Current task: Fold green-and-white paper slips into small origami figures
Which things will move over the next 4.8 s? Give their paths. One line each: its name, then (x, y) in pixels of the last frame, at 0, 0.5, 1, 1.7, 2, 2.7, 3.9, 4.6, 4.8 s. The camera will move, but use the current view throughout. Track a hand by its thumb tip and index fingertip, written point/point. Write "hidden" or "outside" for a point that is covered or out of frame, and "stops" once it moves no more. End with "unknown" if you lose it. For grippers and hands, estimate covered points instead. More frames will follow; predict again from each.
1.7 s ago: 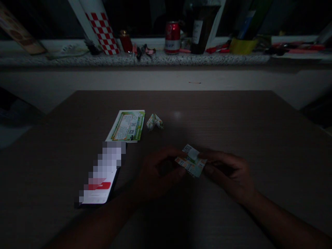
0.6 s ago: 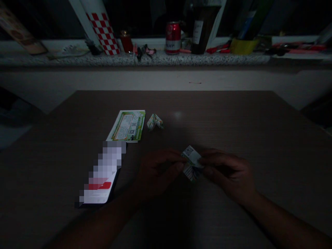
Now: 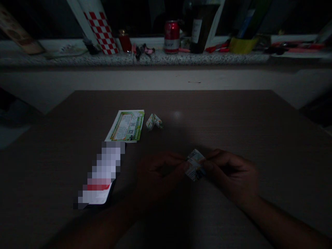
folded green-and-white paper slip: (195, 165) (195, 166) (196, 164) (192, 163) (193, 163) (193, 174) (193, 158) (192, 164) (192, 171)
left hand: (187, 166)/(187, 170) (187, 165)/(178, 169) (192, 170)/(184, 163) (187, 164)/(176, 163) (185, 161)/(179, 162) (186, 172)/(189, 160) (185, 163)/(185, 165) (189, 166)/(186, 159) (189, 165)/(187, 170)
right hand: (204, 164)/(207, 171) (201, 164)/(208, 166) (196, 167)/(196, 173) (196, 166)/(195, 170) (198, 164)/(197, 170) (196, 163)/(196, 157) (202, 163)/(206, 169) (198, 167)/(207, 171) (198, 167)/(207, 167)

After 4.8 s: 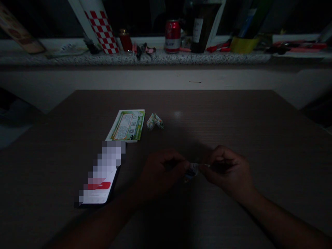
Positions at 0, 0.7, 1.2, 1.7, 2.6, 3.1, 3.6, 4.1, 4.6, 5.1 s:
folded green-and-white paper slip: (192, 171) (203, 180) (199, 173) (196, 164) (196, 175) (196, 175) (197, 175) (201, 174) (205, 180) (198, 179)
left hand: (189, 164)/(188, 170) (194, 174)/(190, 182) (191, 169)/(187, 177) (188, 163)/(185, 171) (190, 168)/(188, 175) (189, 169)/(187, 174) (191, 170)/(188, 176) (192, 169)/(189, 176) (195, 177)/(194, 184) (191, 174)/(187, 184)
right hand: (199, 167)/(208, 167) (206, 164)/(210, 182) (202, 171)/(210, 187) (196, 180)/(207, 191) (202, 176)/(193, 177) (202, 175)/(193, 179) (201, 175)/(196, 183) (195, 176)/(195, 176) (202, 179)/(200, 191) (195, 178)/(189, 172)

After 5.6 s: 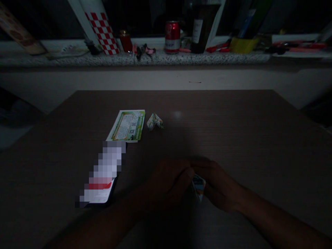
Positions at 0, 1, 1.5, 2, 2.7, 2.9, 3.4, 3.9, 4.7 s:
folded green-and-white paper slip: (199, 185) (188, 164) (197, 163) (193, 162) (193, 166) (192, 165) (193, 166) (192, 162) (194, 163)
left hand: (194, 172)/(187, 186) (181, 155)/(181, 172) (189, 171)/(195, 156) (193, 169)/(193, 171) (189, 162)/(190, 163) (188, 161)/(189, 162) (190, 164)/(190, 170) (188, 164)/(189, 160) (191, 166)/(190, 161)

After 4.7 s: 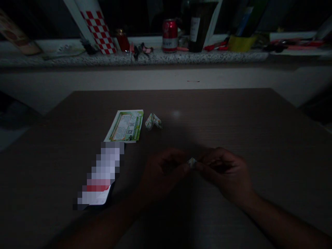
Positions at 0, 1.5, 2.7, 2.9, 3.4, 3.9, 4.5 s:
folded green-and-white paper slip: (192, 163) (193, 166) (197, 174) (198, 176) (197, 180) (194, 163) (194, 163)
left hand: (190, 166)/(188, 161) (190, 167)/(186, 182) (195, 174)/(192, 182) (195, 172)/(194, 179) (196, 174)/(195, 179) (193, 174)/(192, 156) (185, 165)/(188, 165)
right hand: (196, 166)/(203, 166) (197, 166)/(197, 181) (199, 174)/(201, 184) (200, 179)/(199, 187) (199, 183)/(199, 197) (197, 163)/(196, 178) (198, 157)/(201, 171)

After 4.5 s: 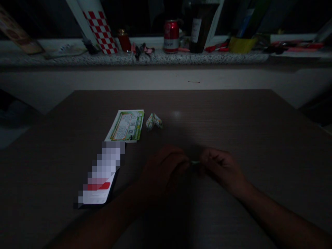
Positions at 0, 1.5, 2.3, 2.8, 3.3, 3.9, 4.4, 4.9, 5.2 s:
folded green-and-white paper slip: (195, 163) (211, 164) (202, 175) (197, 170) (194, 173) (190, 175) (185, 168) (187, 166) (188, 170)
left hand: (186, 165)/(188, 165) (200, 185)/(199, 188) (201, 181)/(192, 190) (197, 174)/(192, 185) (196, 174)/(193, 185) (194, 174)/(187, 183) (191, 176)/(194, 166) (189, 170)/(191, 171) (190, 171)/(188, 178)
right hand: (198, 157)/(202, 171) (222, 148)/(217, 152) (205, 165)/(203, 165) (206, 162)/(206, 164) (197, 176)/(210, 190) (207, 169)/(209, 176) (201, 173)/(197, 169) (195, 172)/(191, 171) (191, 174)/(188, 177)

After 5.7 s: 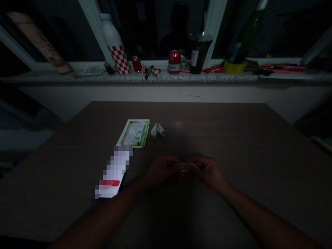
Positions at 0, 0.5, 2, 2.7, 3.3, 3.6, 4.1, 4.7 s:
folded green-and-white paper slip: (185, 167) (181, 167) (183, 155) (177, 158) (177, 154) (175, 152) (167, 151) (155, 127)
left hand: (187, 168)/(185, 172) (183, 164)/(183, 169) (181, 162)/(181, 167) (177, 158)/(178, 164) (178, 158)/(177, 161) (176, 157)/(176, 159) (164, 152)/(165, 154) (154, 149)/(157, 148)
right hand: (185, 166)/(184, 169) (184, 164)/(182, 166) (184, 157)/(180, 161) (182, 162)/(186, 159) (183, 162)/(180, 158) (176, 163)/(170, 156) (169, 156)/(167, 161) (157, 129)/(158, 133)

